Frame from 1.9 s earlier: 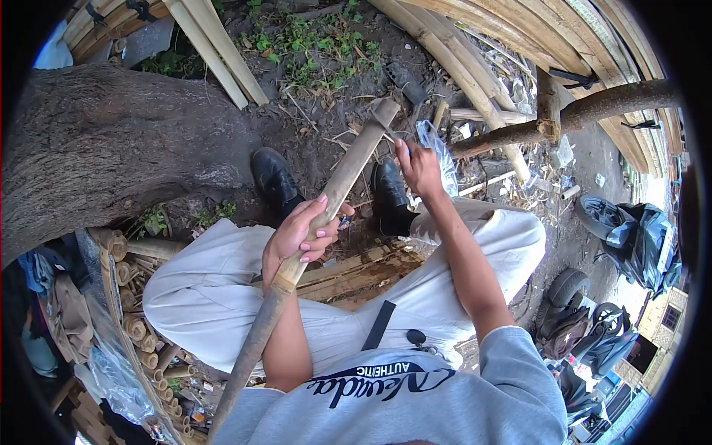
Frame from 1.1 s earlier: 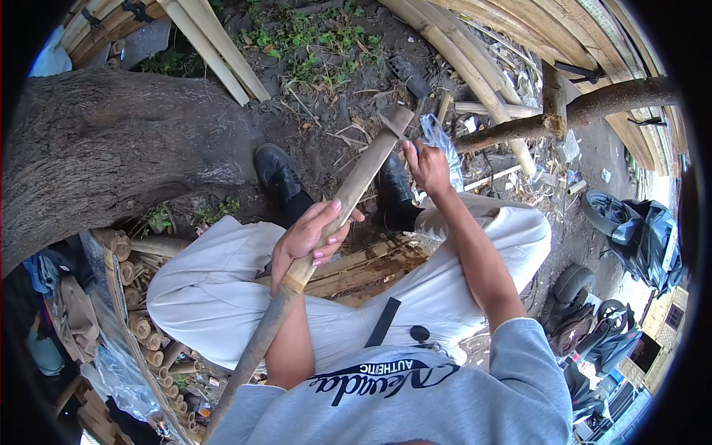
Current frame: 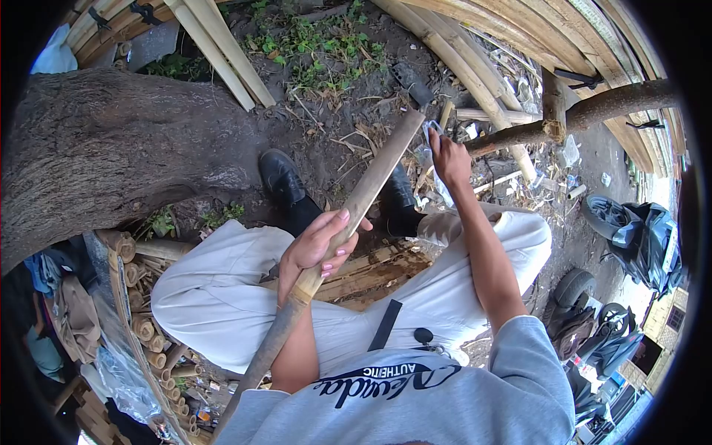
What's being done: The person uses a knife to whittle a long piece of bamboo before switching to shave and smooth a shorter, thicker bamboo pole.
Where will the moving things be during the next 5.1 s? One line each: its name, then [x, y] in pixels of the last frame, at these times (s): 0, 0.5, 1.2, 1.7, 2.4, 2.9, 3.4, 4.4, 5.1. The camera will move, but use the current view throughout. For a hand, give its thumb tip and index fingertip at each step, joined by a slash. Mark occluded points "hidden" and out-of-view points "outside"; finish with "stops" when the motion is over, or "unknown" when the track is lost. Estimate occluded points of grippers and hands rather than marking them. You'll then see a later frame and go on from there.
knife with blue handle: [431, 131] [395, 173] [427, 134] [396, 168] [404, 170] [393, 187] [388, 177] [379, 192] [414, 157]
left hand: [348, 209]/[372, 229] [337, 198]/[363, 216] [338, 202]/[362, 219] [336, 196]/[366, 217] [360, 232]/[365, 232] [353, 219]/[364, 222] [354, 222]/[361, 224] [354, 222]/[362, 222] [351, 215]/[360, 217]
right hand: [429, 137]/[437, 148] [403, 170]/[414, 180] [432, 133]/[431, 156] [399, 167]/[407, 181] [399, 171]/[418, 183] [390, 182]/[405, 193] [389, 177]/[409, 187] [375, 193]/[400, 203] [407, 151]/[419, 165]

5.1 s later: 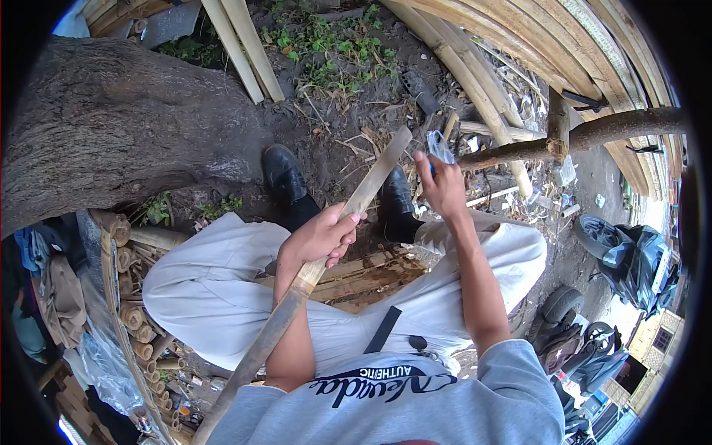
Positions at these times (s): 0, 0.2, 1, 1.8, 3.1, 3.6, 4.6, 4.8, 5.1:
knife with blue handle: [423, 164] [376, 201] [431, 149] [429, 137] [381, 177] [376, 190] [415, 158] [376, 195] [386, 193]
left hand: [358, 215]/[366, 218] [361, 215]/[368, 217] [364, 213]/[375, 218] [362, 208]/[375, 219] [354, 202]/[370, 211] [350, 203]/[368, 211] [353, 200]/[374, 210] [349, 198]/[371, 208] [356, 203]/[376, 212]
right hand: [417, 157]/[426, 172] [377, 201]/[393, 208] [433, 154]/[434, 172] [425, 145]/[425, 162] [387, 182]/[396, 191] [384, 189]/[393, 200] [417, 162]/[418, 177] [375, 201]/[391, 207] [382, 199]/[403, 193]

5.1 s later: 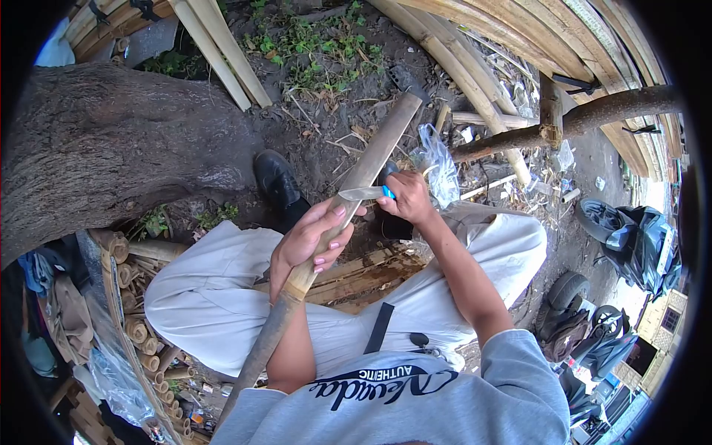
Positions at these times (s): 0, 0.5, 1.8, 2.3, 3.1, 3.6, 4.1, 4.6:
knife with blue handle: [376, 192] [377, 186] [402, 150] [396, 164] [392, 166] [443, 127] [370, 196] [403, 175]
left hand: [343, 206]/[365, 214] [344, 201]/[364, 209] [337, 209]/[360, 218] [339, 203]/[363, 212] [337, 203]/[359, 212] [360, 220]/[373, 230] [347, 215]/[364, 222] [353, 219]/[367, 229]
right hand: [372, 199]/[393, 191] [371, 194]/[393, 183] [397, 159]/[411, 168] [399, 167]/[410, 181] [397, 170]/[407, 182] [442, 132]/[435, 157] [370, 200]/[391, 207] [398, 173]/[417, 187]

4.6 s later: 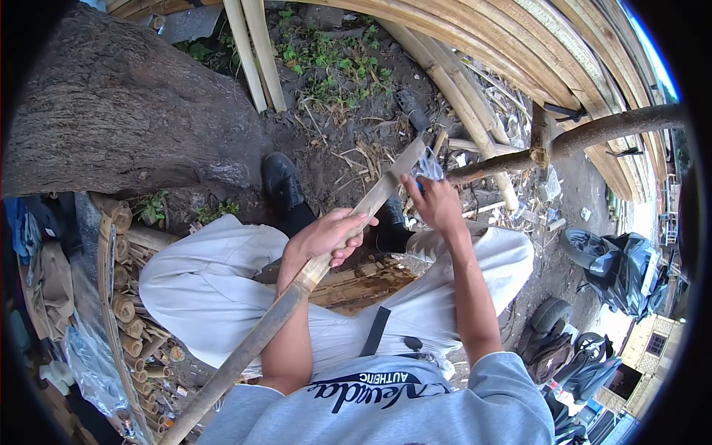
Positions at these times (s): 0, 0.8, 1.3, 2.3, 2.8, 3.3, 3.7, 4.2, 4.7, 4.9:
long flat bamboo strip: [307, 279] [296, 292] [298, 289] [310, 279] [310, 282] [303, 282] [308, 293] [287, 296] [296, 296] [299, 297]
knife with blue handle: [409, 181] [443, 155] [454, 177] [441, 171] [451, 171] [424, 187] [399, 185] [439, 167] [392, 198] [393, 199]
left hand: [365, 213]/[374, 226] [364, 232]/[375, 232] [359, 215]/[377, 224] [351, 191]/[388, 216] [372, 175]/[415, 196] [375, 185]/[404, 199] [377, 204]/[391, 203] [367, 214]/[381, 212] [375, 207]/[376, 220] [379, 211]/[375, 222]
right hand: [406, 178]/[420, 194] [439, 159]/[448, 183] [452, 170]/[452, 193] [423, 171]/[424, 184] [430, 169]/[431, 184] [426, 180]/[430, 198] [398, 190]/[413, 200] [433, 164]/[439, 184] [391, 199]/[405, 213] [393, 201]/[408, 213]

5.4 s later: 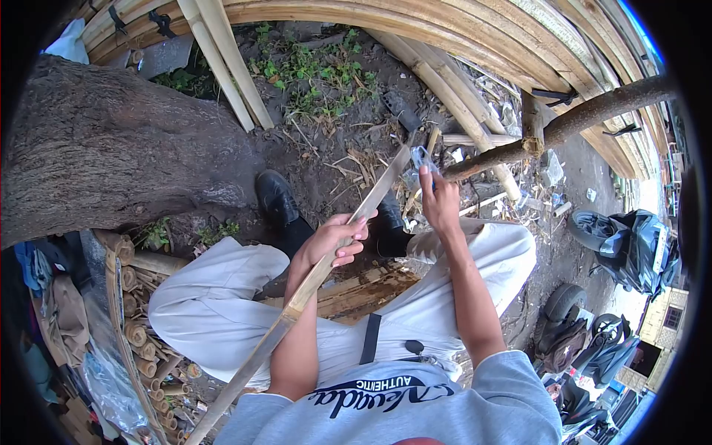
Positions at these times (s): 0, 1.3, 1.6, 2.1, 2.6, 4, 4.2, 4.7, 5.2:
long flat bamboo strip: [294, 308] [289, 316] [285, 323] [289, 323] [289, 316] [300, 316] [294, 316] [294, 320] [293, 309]
knife with blue handle: [425, 169] [457, 166] [370, 217] [375, 216] [400, 197] [420, 167] [423, 166] [426, 165] [385, 201]
left hand: [364, 219]/[376, 220] [361, 227]/[372, 217] [360, 232]/[367, 235] [362, 236]/[364, 239] [358, 228]/[368, 223] [366, 241]/[368, 235] [369, 235]/[373, 231] [366, 242]/[371, 228] [361, 226]/[378, 213]
right hand: [420, 170]/[425, 186] [448, 162]/[450, 181] [369, 222]/[394, 228] [373, 218]/[398, 222] [398, 195]/[412, 208] [413, 167]/[429, 183] [415, 164]/[429, 183] [415, 164]/[431, 182] [383, 202]/[401, 210]

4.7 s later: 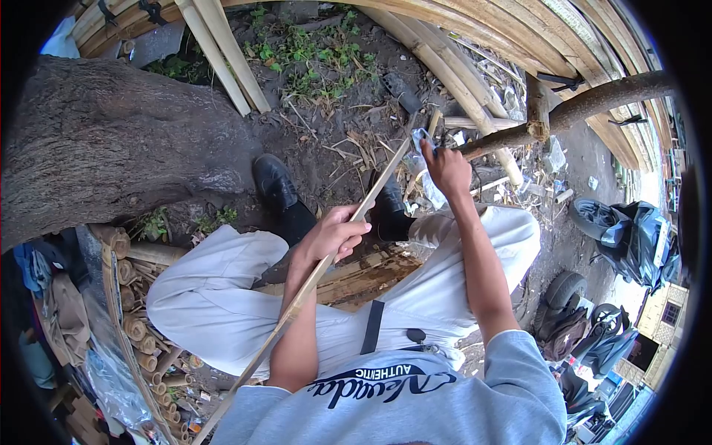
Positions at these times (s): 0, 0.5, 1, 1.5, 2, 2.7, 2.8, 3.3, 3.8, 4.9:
long flat bamboo strip: [294, 308] [292, 298] [293, 296] [303, 286] [302, 283] [292, 297] [292, 299] [295, 280] [295, 283] [295, 290]
knife with blue handle: [428, 147] [386, 184] [418, 155] [419, 154] [406, 150] [410, 153] [411, 150] [417, 148] [391, 192] [436, 150]
left hand: [367, 226]/[373, 211] [362, 210]/[379, 196] [362, 209]/[377, 195] [363, 202]/[378, 193] [348, 187]/[370, 192] [351, 245]/[322, 214] [346, 265]/[321, 239] [346, 234]/[334, 221] [350, 230]/[340, 217] [342, 231]/[331, 216]
right hand: [418, 146]/[434, 165] [384, 185]/[403, 193] [414, 152]/[425, 170] [407, 148]/[416, 174] [389, 156]/[398, 173] [392, 155]/[404, 175] [394, 152]/[405, 172] [407, 148]/[410, 173] [378, 196]/[391, 199] [430, 145]/[433, 167]

